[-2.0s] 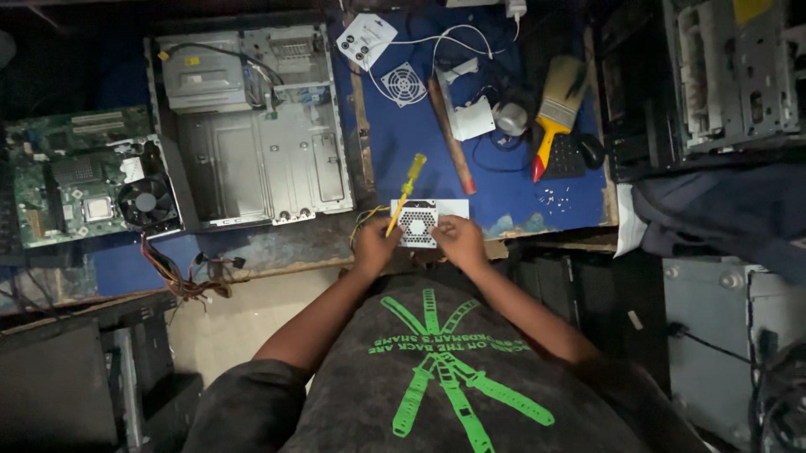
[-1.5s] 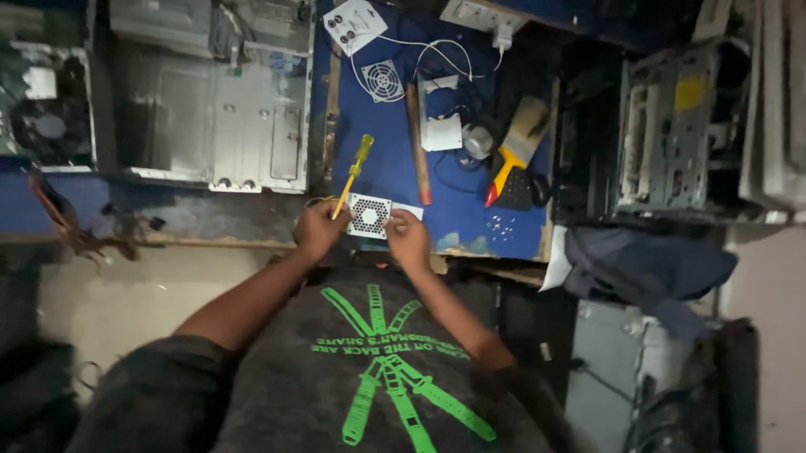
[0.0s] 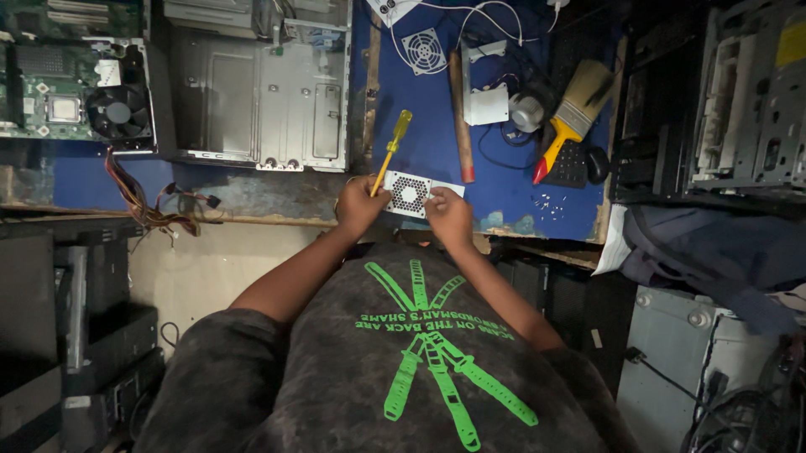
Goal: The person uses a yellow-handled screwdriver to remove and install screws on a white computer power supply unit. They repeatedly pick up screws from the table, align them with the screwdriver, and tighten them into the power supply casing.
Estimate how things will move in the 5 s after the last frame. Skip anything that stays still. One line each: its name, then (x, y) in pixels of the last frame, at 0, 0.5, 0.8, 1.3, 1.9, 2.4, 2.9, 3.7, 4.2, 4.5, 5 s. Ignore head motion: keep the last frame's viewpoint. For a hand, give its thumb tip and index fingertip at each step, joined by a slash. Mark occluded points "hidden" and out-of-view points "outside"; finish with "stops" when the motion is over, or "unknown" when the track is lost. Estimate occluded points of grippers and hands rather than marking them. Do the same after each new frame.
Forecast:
yellow-handled screwdriver: (390, 152) (389, 154) (389, 154) (390, 168) (332, 160) (339, 177) (311, 158) (272, 174) (287, 204) (292, 198) (353, 181)
small silver screw: hidden hidden hidden hidden hidden hidden (460, 241) (437, 241) (430, 234) (429, 237) hidden
left hand: (401, 184)/(392, 170) (401, 183)/(391, 171) (399, 180)/(392, 168) (384, 194)/(381, 193) (364, 195)/(363, 189) (379, 201)/(375, 193) (358, 184)/(355, 175) (337, 197)/(328, 189) (360, 219)/(350, 210) (361, 217)/(351, 208) (401, 201)/(402, 195)
right hand: (412, 181)/(422, 169) (414, 182)/(423, 170) (420, 178)/(429, 170) (510, 190)/(508, 184) (567, 178)/(573, 179) (558, 180)/(559, 173) (469, 238)/(462, 231) (446, 243)/(437, 236) (437, 237)/(429, 234) (432, 237)/(424, 232) (471, 198)/(477, 162)

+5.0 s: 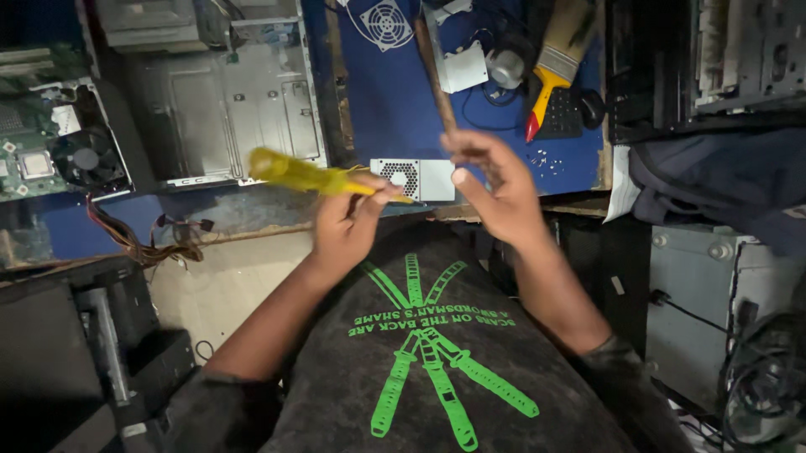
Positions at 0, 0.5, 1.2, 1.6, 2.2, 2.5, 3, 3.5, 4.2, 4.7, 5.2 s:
yellow-handled screwdriver: (330, 181) (442, 135) (439, 131) (438, 132) (441, 150) (441, 139) (444, 139) (432, 126) (461, 131) (464, 131) (473, 102)
left hand: (383, 193)/(383, 186) (430, 161)/(434, 141) (426, 156)/(430, 137) (428, 156)/(430, 135) (429, 167)/(426, 150) (421, 160)/(432, 142) (428, 159)/(430, 143) (423, 155)/(426, 145) (428, 165)/(433, 155) (398, 206)/(396, 150) (397, 205)/(396, 152)
right hand: (453, 177)/(453, 137) (437, 157)/(434, 103) (438, 145)/(434, 100) (436, 147)/(433, 102) (416, 163)/(431, 126) (440, 157)/(439, 114) (422, 142)/(460, 118) (430, 142)/(435, 100) (418, 132)/(434, 142) (454, 124)/(459, 138) (440, 86)/(449, 120)

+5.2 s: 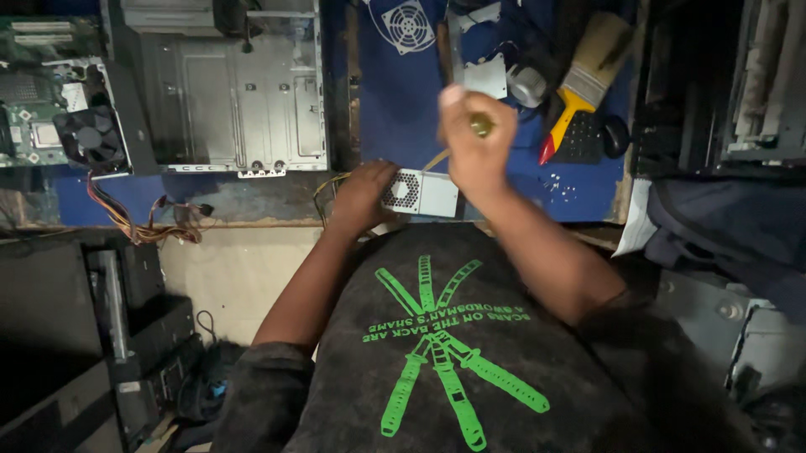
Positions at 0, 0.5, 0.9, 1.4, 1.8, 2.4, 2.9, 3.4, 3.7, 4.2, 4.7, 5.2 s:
yellow-handled screwdriver: (476, 127) (446, 192) (479, 170) (463, 169) (462, 170) (466, 142) (453, 173) (472, 167) (441, 184) (446, 180) (453, 159) (448, 165)
left hand: (397, 213)/(402, 160) (401, 213)/(404, 160) (403, 214)/(405, 160) (402, 213)/(404, 164) (404, 214)/(406, 162) (403, 213)/(407, 158) (404, 215)/(406, 159) (401, 212)/(404, 159) (402, 214)/(405, 159) (402, 213)/(404, 158) (404, 214)/(407, 158) (423, 182)/(429, 160)
right hand: (442, 107)/(450, 142) (418, 219)/(435, 205) (458, 126)/(450, 151) (422, 158)/(447, 182) (450, 121)/(447, 159) (493, 141)/(469, 122) (471, 174)/(458, 181) (512, 155)/(466, 154) (454, 199)/(438, 169) (427, 181)/(438, 162) (495, 142)/(441, 146) (477, 169)/(452, 137)

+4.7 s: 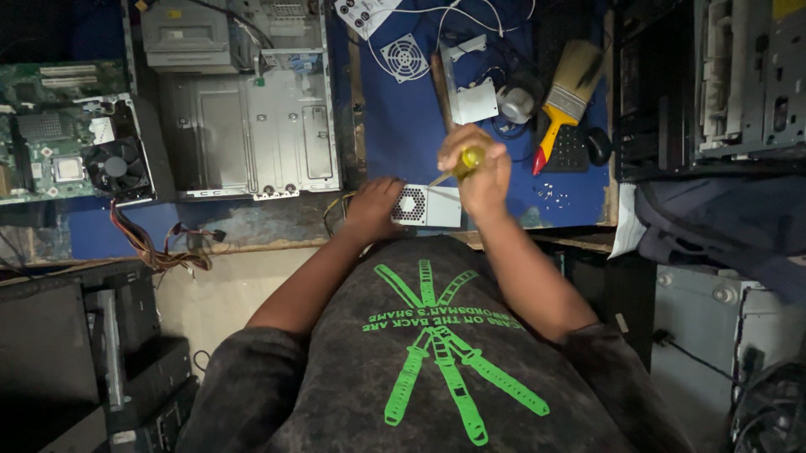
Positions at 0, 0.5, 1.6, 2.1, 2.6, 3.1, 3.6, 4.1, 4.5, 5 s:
yellow-handled screwdriver: (465, 162) (462, 167) (614, 234) (594, 270) (450, 210) (354, 219) (352, 217) (352, 223) (358, 224) (348, 225)
left hand: (410, 228)/(410, 175) (428, 196)/(432, 176) (429, 140)/(429, 139) (499, 164)/(498, 148) (484, 232)/(488, 231) (408, 227)/(409, 221) (407, 227)/(408, 220) (407, 231)/(407, 225) (409, 234)/(409, 226) (404, 230)/(403, 222)
right hand: (503, 143)/(451, 153) (490, 166)/(462, 143) (711, 253)/(641, 228) (651, 274)/(603, 259) (580, 164)/(574, 157) (534, 194)/(547, 180) (536, 187)/(542, 186) (573, 184)/(576, 179) (549, 187)/(551, 178) (554, 178)/(553, 175)

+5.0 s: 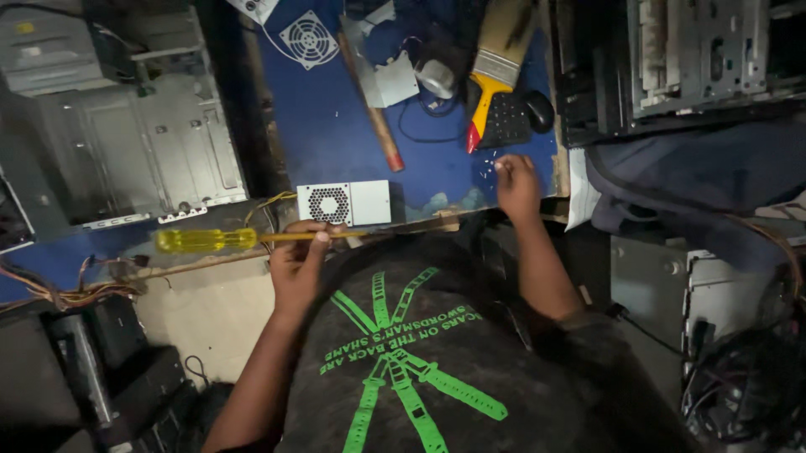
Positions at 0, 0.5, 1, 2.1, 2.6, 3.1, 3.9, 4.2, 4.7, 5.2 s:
yellow-handled screwdriver: (258, 238) (183, 228) (159, 225) (206, 238) (315, 188) (339, 170) (345, 169) (343, 175) (336, 174) (353, 165)
small silver screw: hidden (420, 217) (399, 228) (364, 229) hidden hidden hidden hidden hidden hidden
left hand: (322, 234)/(322, 225) (274, 222)/(272, 212) (256, 224)/(253, 214) (288, 230)/(286, 220) (336, 204)/(338, 188) (347, 188)/(348, 171) (349, 189)/(351, 172) (348, 195)/(352, 169) (347, 185)/(350, 169) (350, 177)/(353, 165)
right hand: (490, 152)/(489, 149) (431, 217)/(428, 213) (404, 229)/(405, 223) (375, 213)/(374, 194) (283, 223)/(253, 156) (310, 196)/(298, 149) (318, 192)/(304, 151) (328, 200)/(309, 154) (320, 199)/(297, 158) (313, 179)/(347, 147)

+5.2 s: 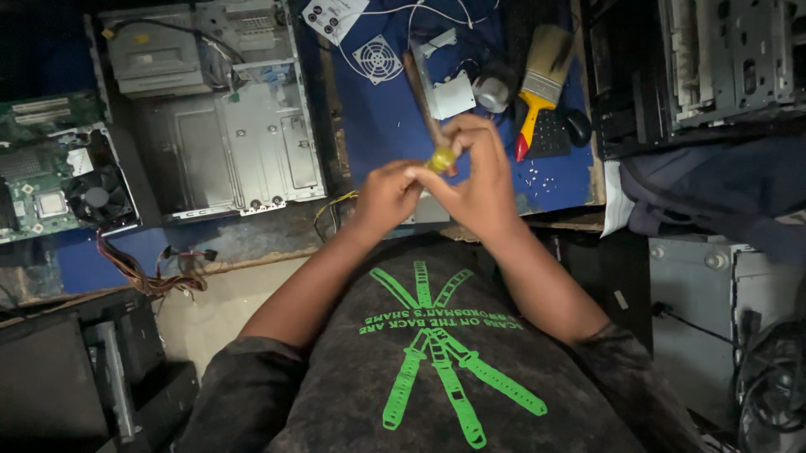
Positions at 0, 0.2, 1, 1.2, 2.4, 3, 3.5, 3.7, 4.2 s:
yellow-handled screwdriver: (440, 162) (438, 167) (447, 157) (456, 166) (447, 172) (451, 169) (451, 168) (429, 173) (431, 163)
right hand: (416, 169)/(454, 140) (430, 178)/(435, 140) (426, 168)/(444, 134) (416, 166)/(460, 156) (409, 164)/(435, 153) (416, 175)/(444, 154) (413, 170)/(455, 159) (425, 192)/(429, 150) (417, 173)/(431, 143)

